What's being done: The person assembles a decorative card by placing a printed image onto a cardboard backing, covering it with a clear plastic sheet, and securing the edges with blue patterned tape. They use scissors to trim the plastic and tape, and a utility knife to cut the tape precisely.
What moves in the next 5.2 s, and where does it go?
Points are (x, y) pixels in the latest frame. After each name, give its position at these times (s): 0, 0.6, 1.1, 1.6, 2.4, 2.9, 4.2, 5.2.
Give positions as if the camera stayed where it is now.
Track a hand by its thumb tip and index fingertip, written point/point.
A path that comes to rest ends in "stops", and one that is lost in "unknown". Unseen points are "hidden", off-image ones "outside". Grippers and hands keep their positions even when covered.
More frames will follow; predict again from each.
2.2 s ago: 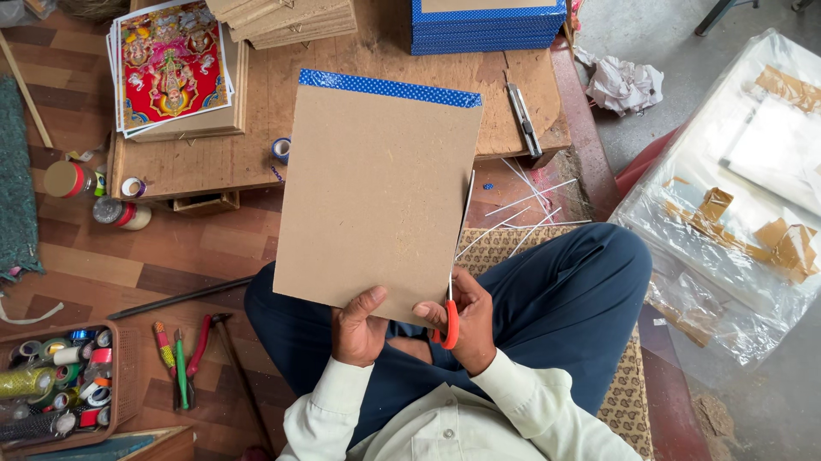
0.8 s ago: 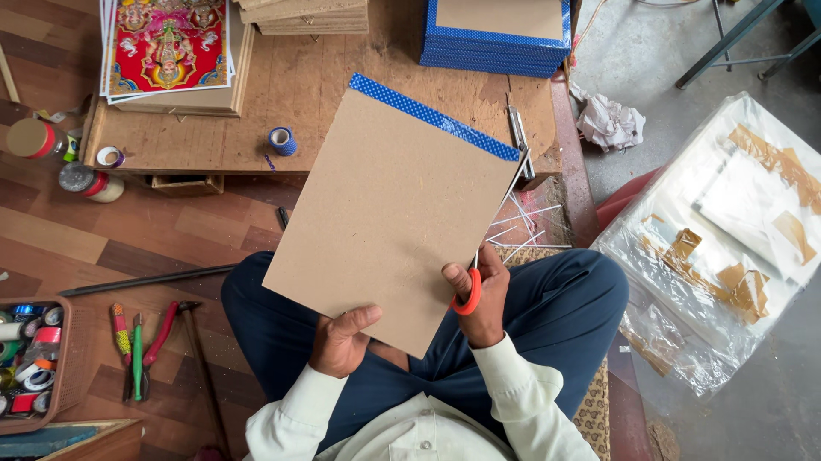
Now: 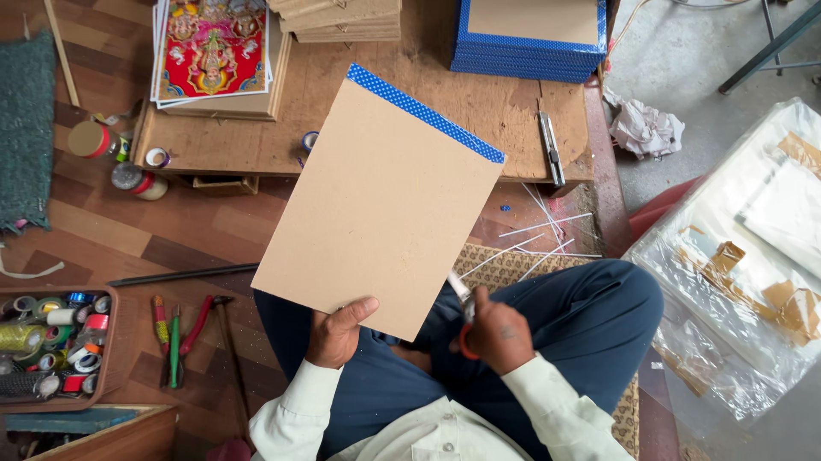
cardboard-backed deity picture: (380, 202) (391, 214) (396, 238) (387, 220) (427, 180) (404, 140) stops
orange-handled scissors: (467, 314) (456, 293) stops
blue dotted tape roll: (310, 142) (310, 142) (310, 142) (310, 142) (310, 142) (310, 142) (310, 142) (419, 227)
left hand: (369, 303)/(364, 274) (375, 317)/(376, 295) (387, 329)/(384, 310) (362, 310)/(360, 281) (387, 251)/(375, 210) (382, 225)/(365, 203) (390, 221)/(376, 208) (414, 242)/(416, 229)
right hand: (455, 346)/(481, 303) (478, 269)/(469, 265) (505, 167)/(515, 160) (520, 175)/(520, 156) (496, 233)/(486, 229) (474, 210)/(496, 186) (445, 209)/(443, 215) (438, 237)/(435, 216)

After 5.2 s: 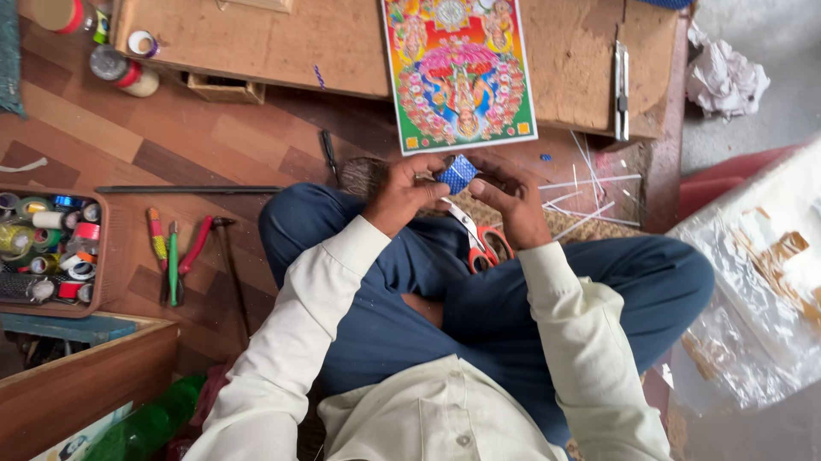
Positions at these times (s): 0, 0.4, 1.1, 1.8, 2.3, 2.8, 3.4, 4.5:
blue dotted tape roll: (457, 174) (456, 187) (380, 170) (381, 164) (383, 165) (382, 164) (384, 166) (387, 170)
left hand: (443, 188)/(447, 173) (459, 201)/(453, 189) (411, 173)/(380, 176) (406, 160)/(397, 158) (407, 160)/(397, 156) (406, 158)/(397, 156) (406, 158)/(401, 159) (407, 158)/(407, 159)
right hand: (475, 188)/(474, 162) (472, 185)/(471, 184) (534, 149)/(535, 154) (539, 144)/(540, 154) (537, 141)/(539, 151) (538, 139)/(539, 149) (534, 140)/(535, 150) (494, 176)/(483, 138)

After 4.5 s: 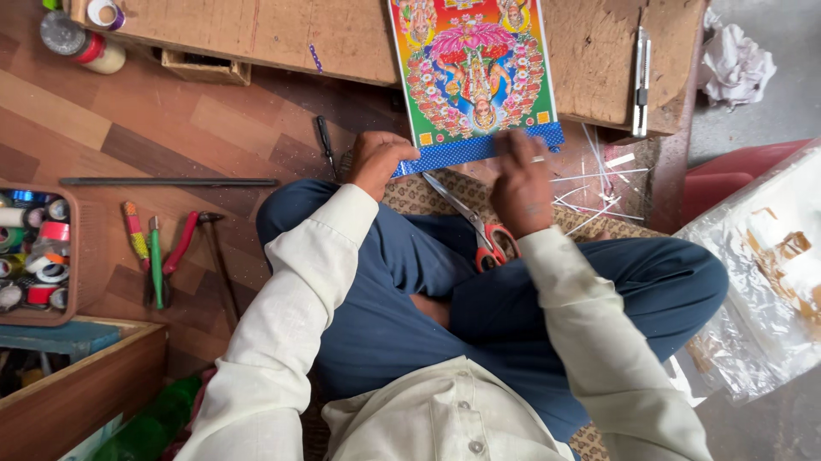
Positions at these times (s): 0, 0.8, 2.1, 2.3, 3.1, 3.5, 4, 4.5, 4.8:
cardboard-backed deity picture: (473, 67) (473, 67) (473, 67) (473, 67) (473, 67) (473, 67) (473, 67) (481, 51) (553, 84)
orange-handled scissors: (478, 228) (476, 222) (438, 225) (438, 223) (441, 223) (438, 222) (463, 252) (468, 258) (468, 258)
blue dotted tape roll: (393, 164) (414, 148) (410, 154) (410, 155) (411, 155) (409, 157) (357, 51) (335, 32) (335, 32)
left hand: (415, 151)/(414, 151) (418, 144)/(422, 110) (417, 142)/(430, 113) (417, 143)/(429, 114) (417, 145)/(430, 112) (415, 145)/(431, 113) (366, 64)/outside (434, 104)/(429, 111) (502, 133)/(507, 142)
right hand: (507, 172)/(498, 132) (493, 241)/(503, 234) (433, 247)/(429, 228) (433, 249)/(432, 228) (437, 242)/(434, 226) (432, 245)/(432, 225) (479, 274)/(474, 255) (476, 202)/(482, 182) (486, 197)/(496, 178)

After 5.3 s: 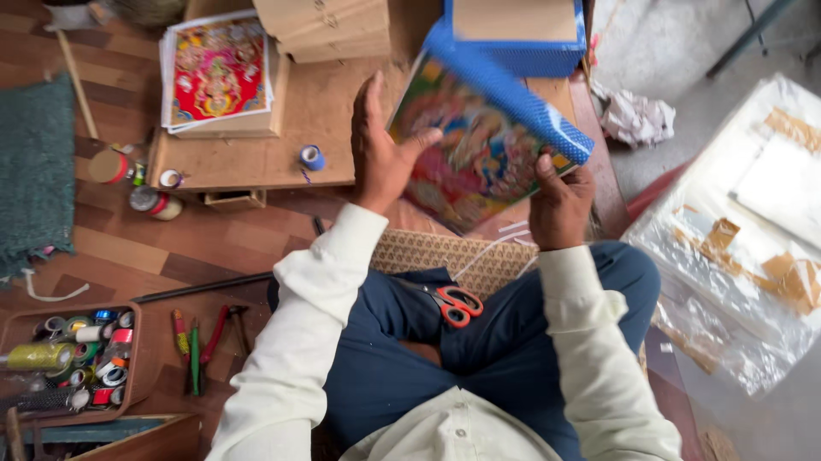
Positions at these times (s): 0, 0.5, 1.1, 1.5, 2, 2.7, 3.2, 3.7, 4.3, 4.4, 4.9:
cardboard-backed deity picture: (481, 134) (454, 191) (438, 194) (439, 199) (443, 197) (436, 189) (434, 186) (421, 190) (430, 212) (430, 212) (425, 199)
left hand: (432, 134)/(391, 90) (409, 177)/(403, 168) (386, 180)/(391, 182) (391, 178)/(392, 182) (391, 171)/(390, 180) (393, 164)/(389, 178) (394, 162)/(386, 176) (391, 172)/(391, 180) (390, 196)/(390, 205) (391, 196)/(392, 205) (390, 181)/(390, 189)
right hand: (543, 160)/(545, 149) (504, 174)/(508, 164) (502, 180)/(505, 182) (501, 179)/(504, 180) (514, 175)/(517, 179) (428, 204)/(419, 179) (463, 196)/(457, 177) (436, 194)/(429, 181) (444, 214)/(444, 206) (449, 214)/(448, 205) (449, 183)/(448, 168)

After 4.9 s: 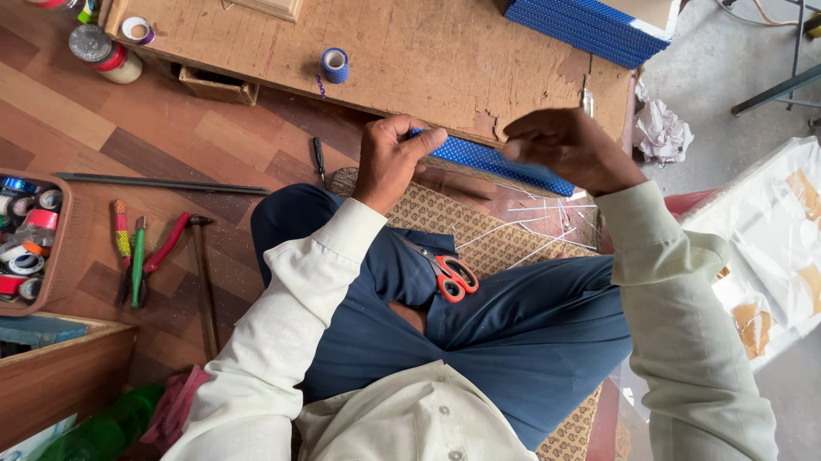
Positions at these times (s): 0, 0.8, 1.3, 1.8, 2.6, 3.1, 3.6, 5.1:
cardboard-backed deity picture: (485, 169) (494, 160) (497, 151) (496, 168) (495, 170) stops
silver and black utility knife: (586, 105) (585, 125) (657, 121) (537, 226) (530, 217) (522, 216) (512, 230) (591, 121)
left hand: (443, 132)/(437, 141) (440, 118)/(435, 131) (441, 123)/(439, 133) (437, 145)/(433, 156) (441, 150)/(440, 159) stops
right hand: (508, 157)/(507, 137) (572, 144)/(595, 147) (638, 147)/(658, 129) (531, 254)/(547, 225) (530, 246)/(537, 216) (522, 245)/(536, 221) (507, 260)/(524, 236) (595, 135)/(603, 133)

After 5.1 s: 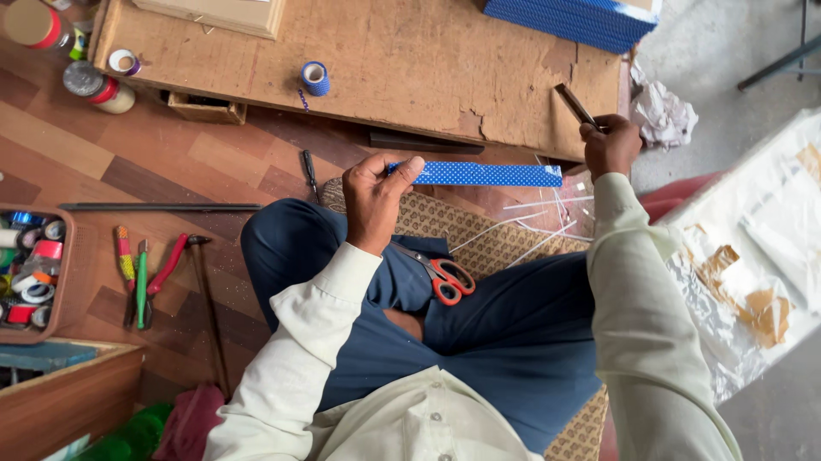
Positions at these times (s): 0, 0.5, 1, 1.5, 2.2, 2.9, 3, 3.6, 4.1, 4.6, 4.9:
cardboard-backed deity picture: (475, 175) (468, 169) (461, 162) (476, 160) (482, 155) (477, 148) (482, 147) stops
left hand: (419, 158)/(417, 169) (418, 138)/(418, 149) (403, 131)/(401, 110) (447, 138)/(451, 131) (476, 125)/(488, 120) (450, 122)/(449, 125) (453, 123)/(453, 126) (463, 135)/(472, 113) (465, 133)/(478, 111) stops
right hand: (586, 125)/(596, 122) (452, 153)/(463, 149) (453, 130)/(464, 134) (558, 73)/(554, 56) (505, 132)/(504, 121) (502, 132)/(501, 121) (527, 130)/(525, 123) (567, 117)/(550, 119) (438, 196)/(461, 195) (433, 198)/(459, 185) (440, 215)/(457, 194)

